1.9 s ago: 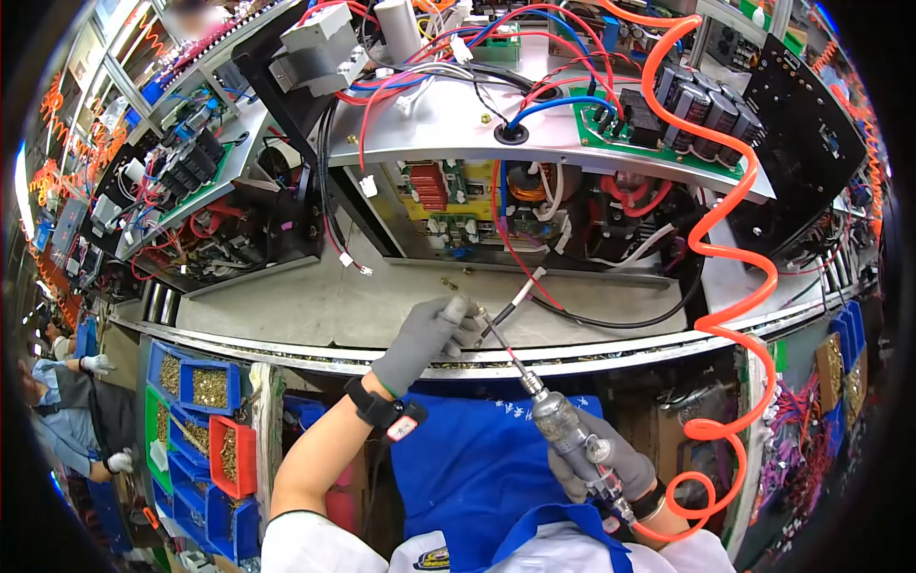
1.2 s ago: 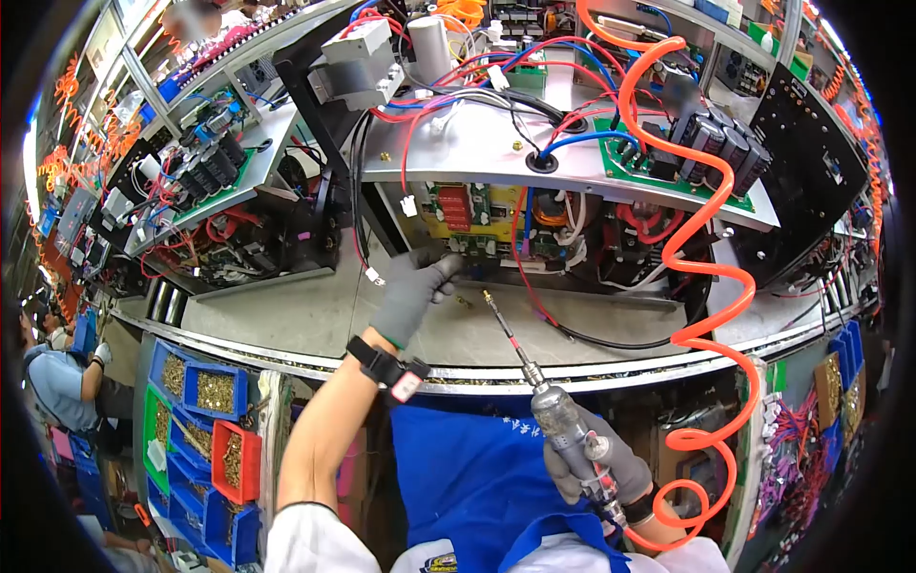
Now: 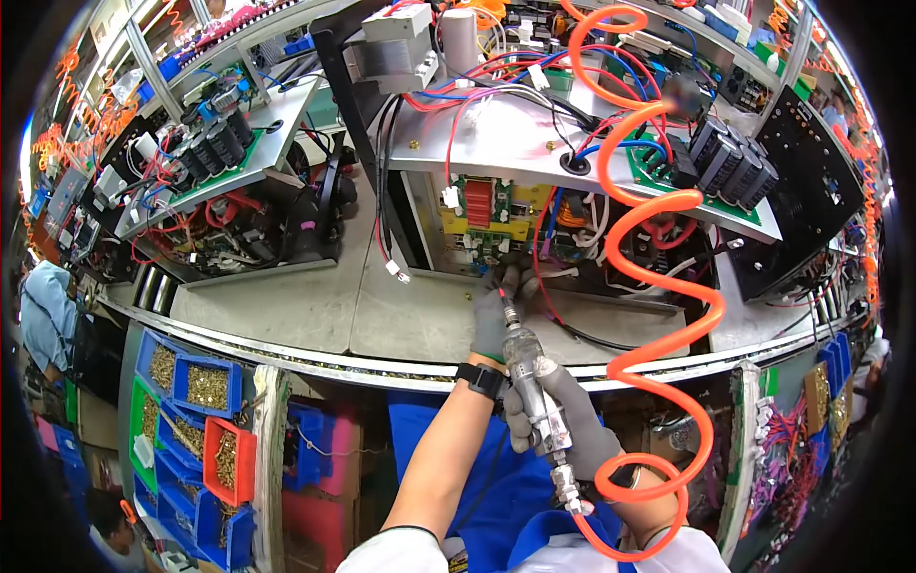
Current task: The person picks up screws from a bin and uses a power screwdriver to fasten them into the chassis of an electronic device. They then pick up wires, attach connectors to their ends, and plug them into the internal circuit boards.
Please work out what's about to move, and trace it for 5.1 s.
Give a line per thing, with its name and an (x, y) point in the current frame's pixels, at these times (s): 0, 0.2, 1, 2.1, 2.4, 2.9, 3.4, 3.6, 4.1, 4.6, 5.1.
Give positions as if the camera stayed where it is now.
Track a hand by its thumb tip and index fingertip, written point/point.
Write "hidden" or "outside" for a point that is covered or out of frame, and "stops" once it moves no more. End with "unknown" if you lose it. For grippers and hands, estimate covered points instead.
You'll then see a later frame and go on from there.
pneumatic screwdriver: (534, 390) (524, 383) (483, 379) (460, 393) (575, 433) (606, 435) (615, 431) (615, 433) (631, 437) (628, 443) (630, 448)
brass screw: hidden hidden hidden hidden (471, 302) (507, 315) (538, 312) (539, 314) (566, 296) (556, 291) (555, 293)
blue wire: (555, 215) (555, 215) (555, 215) (555, 215) (555, 215) (555, 215) (555, 215) (555, 215) (555, 215) (528, 217) (556, 218)
left hand: (510, 267)/(515, 258) (510, 268)/(514, 255) (441, 251)/(493, 259) (458, 233)/(485, 241) (463, 297)/(465, 286) (494, 300)/(500, 301) (515, 302)/(529, 304) (520, 302)/(533, 304) (553, 250)/(545, 249) (511, 246)/(502, 236) (559, 243)/(558, 254)
right hand: (544, 367)/(515, 391) (533, 365)/(509, 381) (473, 381)/(477, 361) (449, 405)/(441, 402) (599, 418)/(547, 431) (638, 439)/(577, 433) (652, 429)/(585, 430) (655, 436)/(584, 432) (675, 454)/(599, 427) (677, 457)/(590, 426) (682, 463)/(591, 437)

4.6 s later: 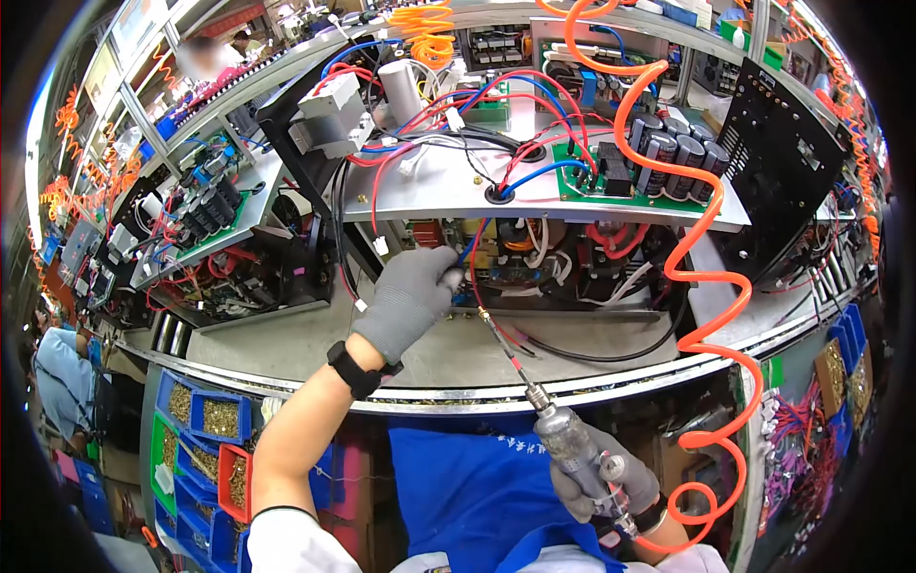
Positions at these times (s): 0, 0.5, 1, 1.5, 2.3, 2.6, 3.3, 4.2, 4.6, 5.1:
pneumatic screwdriver: (575, 453) (574, 458) (573, 459) (574, 466) (555, 423) (536, 400) (510, 380) (455, 385) (435, 385) (448, 416)
brass screw: (484, 314) (478, 316) (474, 318) (474, 324) (475, 280) (487, 266) (475, 268) hidden hidden hidden
blue wire: (471, 248) (496, 245) (491, 255) (450, 232) (458, 226) (458, 222) (454, 225) hidden hidden hidden
left hand: (460, 276)/(452, 268) (501, 268)/(508, 277) (486, 276)/(498, 278) (447, 250)/(450, 262) (446, 235)/(446, 229) (444, 230)/(447, 221) (441, 231)/(440, 223) (432, 220)/(409, 185) (431, 209)/(412, 162) (433, 217)/(398, 167)
right hand: (620, 467)/(544, 437) (625, 473)/(542, 448) (628, 474)/(541, 450) (621, 483)/(540, 460) (577, 436)/(526, 417) (527, 406)/(510, 374) (499, 386)/(488, 355) (456, 377)/(437, 376) (446, 367)/(412, 402) (477, 398)/(429, 422)

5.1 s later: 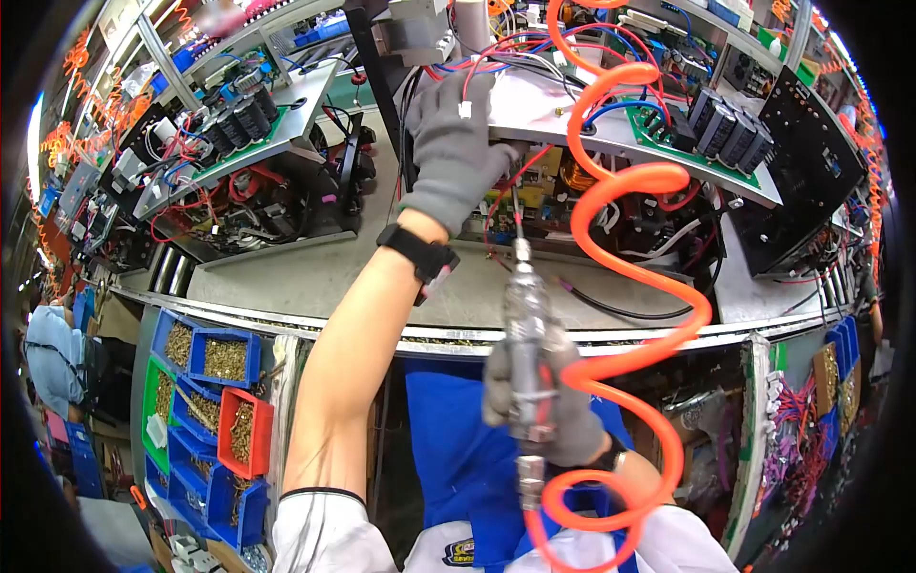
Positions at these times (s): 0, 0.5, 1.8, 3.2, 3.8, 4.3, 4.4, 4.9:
pneumatic screwdriver: (528, 344) (633, 411) (643, 387) (715, 417) (706, 448) (675, 441) (661, 437) (619, 409)
brass screw: hidden hidden (548, 298) (678, 264) (650, 290) (589, 282) (567, 278) (505, 252)
thick red wire: hidden hidden hidden (657, 193) (611, 180) (536, 178) (527, 171) (545, 153)
left hand: (512, 141)/(489, 84) (481, 255)/(471, 254) (548, 284)/(542, 299) (719, 210)/(724, 212) (599, 190)/(626, 203) (450, 196)/(452, 191) (445, 182)/(442, 179) (459, 149)/(459, 168)
right hand: (563, 324)/(504, 352) (667, 395)/(607, 399) (676, 381)/(616, 390) (765, 429)/(674, 419) (759, 464)/(655, 451) (735, 452)/(626, 429) (724, 448)/(615, 426) (687, 414)/(577, 410)

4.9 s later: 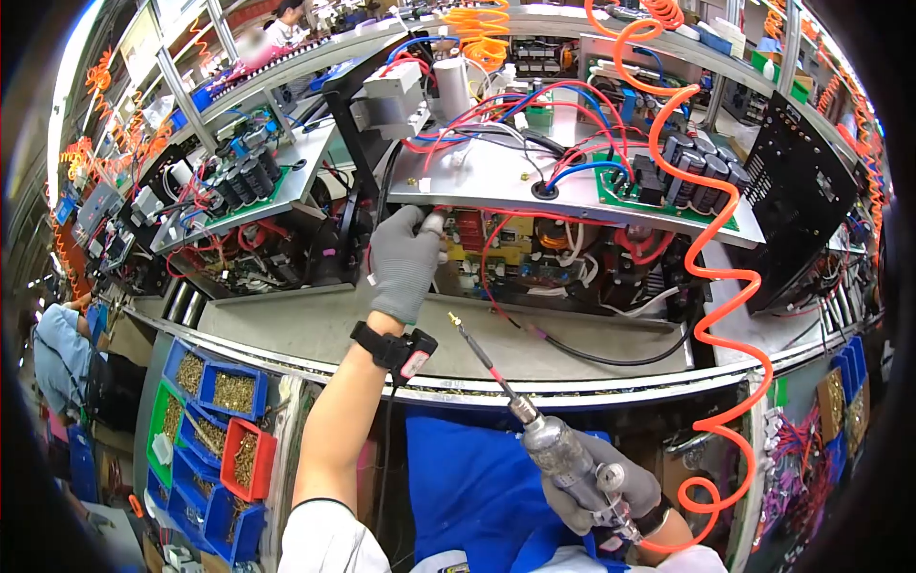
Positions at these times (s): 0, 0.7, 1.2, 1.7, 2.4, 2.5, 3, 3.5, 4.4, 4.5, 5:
pneumatic screwdriver: (565, 460) (507, 377) (470, 361) (431, 363) (421, 363) (424, 377) (623, 406) (634, 372) (657, 358) (660, 358) (685, 390)
brass screw: (455, 319) (449, 233) hidden hidden hidden hidden hidden hidden hidden hidden hidden
thick red wire: (522, 213) (521, 214) (519, 215) (531, 213) (547, 216) (549, 217) (561, 219) (561, 219) hidden hidden hidden
left hand: (438, 215)/(438, 232) (438, 212)/(432, 229) (445, 209)/(437, 221) (446, 208)/(433, 220) (446, 209)/(435, 216) (445, 212)/(434, 217) (508, 221)/(483, 167) (527, 215)/(500, 170) (494, 202)/(490, 178) (489, 201)/(489, 175) (595, 274)/(594, 248)
right hand: (626, 470)/(532, 459) (515, 351)/(482, 380) (473, 338)/(453, 351) (425, 352)/(417, 352) (407, 359)/(397, 362) (421, 375)/(408, 379) (663, 395)/(602, 423) (677, 367)/(611, 375) (701, 344)/(632, 349) (701, 345)/(633, 356) (726, 383)/(668, 372)

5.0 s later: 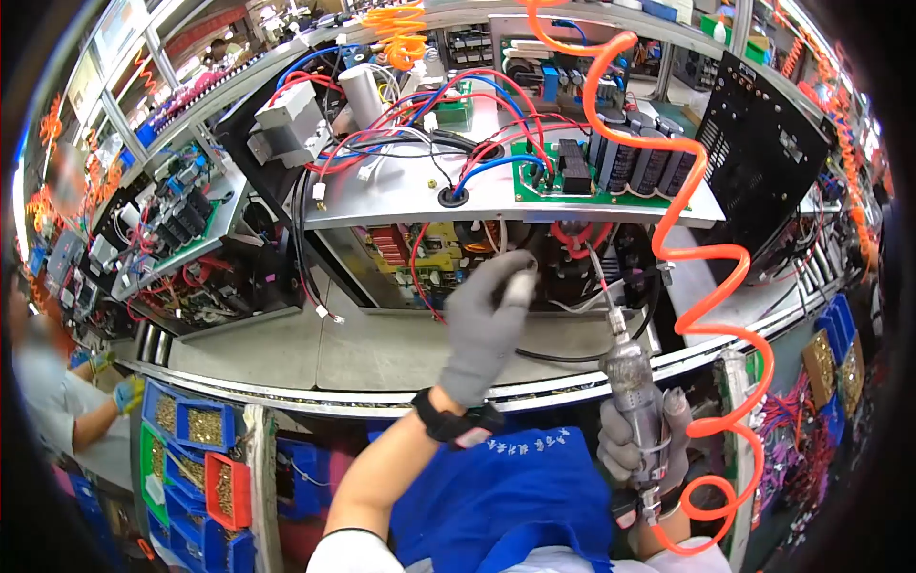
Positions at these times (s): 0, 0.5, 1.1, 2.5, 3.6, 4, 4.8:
pneumatic screwdriver: (635, 397) (651, 429) (571, 462) (545, 469) (537, 486) (595, 475) (664, 400)
left hand: (521, 278)/(517, 250) (543, 276)/(540, 246) (429, 355)/(419, 350) (427, 362)/(440, 366) (432, 390)/(443, 400) (452, 353)/(455, 354) (355, 392)/(354, 384)
right hand: (683, 387)/(615, 378) (692, 430)/(621, 402) (581, 448)/(546, 451) (551, 466)/(517, 461) (543, 481)/(503, 475) (604, 474)/(567, 460) (644, 415)/(651, 369)

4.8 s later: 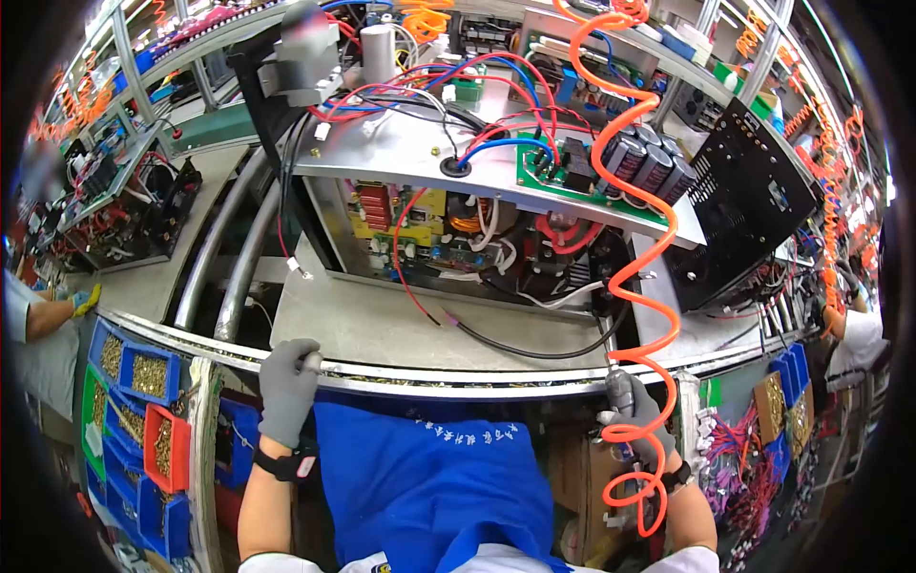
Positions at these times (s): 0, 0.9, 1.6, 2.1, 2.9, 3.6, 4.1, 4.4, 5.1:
pneumatic screwdriver: (620, 408) hidden hidden hidden (631, 388) (629, 372) stops
handful of brass screws: hidden hidden hidden (149, 447) (147, 446) (285, 396) (415, 338) stops
left hand: (315, 356)/(314, 348) (148, 404)/(148, 399) (163, 463)/(168, 437) (155, 458)/(154, 448) (149, 453)/(149, 445) (418, 345)/(424, 337) (402, 348)/(409, 325) (387, 350)/(388, 326) (400, 363)/(401, 345)
right hand: (602, 419)/(613, 375) (556, 335)/(568, 296) (643, 389)/(667, 338) (670, 426)/(676, 365) (649, 424)/(651, 359) (711, 470)/(734, 441) (738, 420)/(738, 414) (737, 415)/(736, 408) (725, 464)/(729, 464)

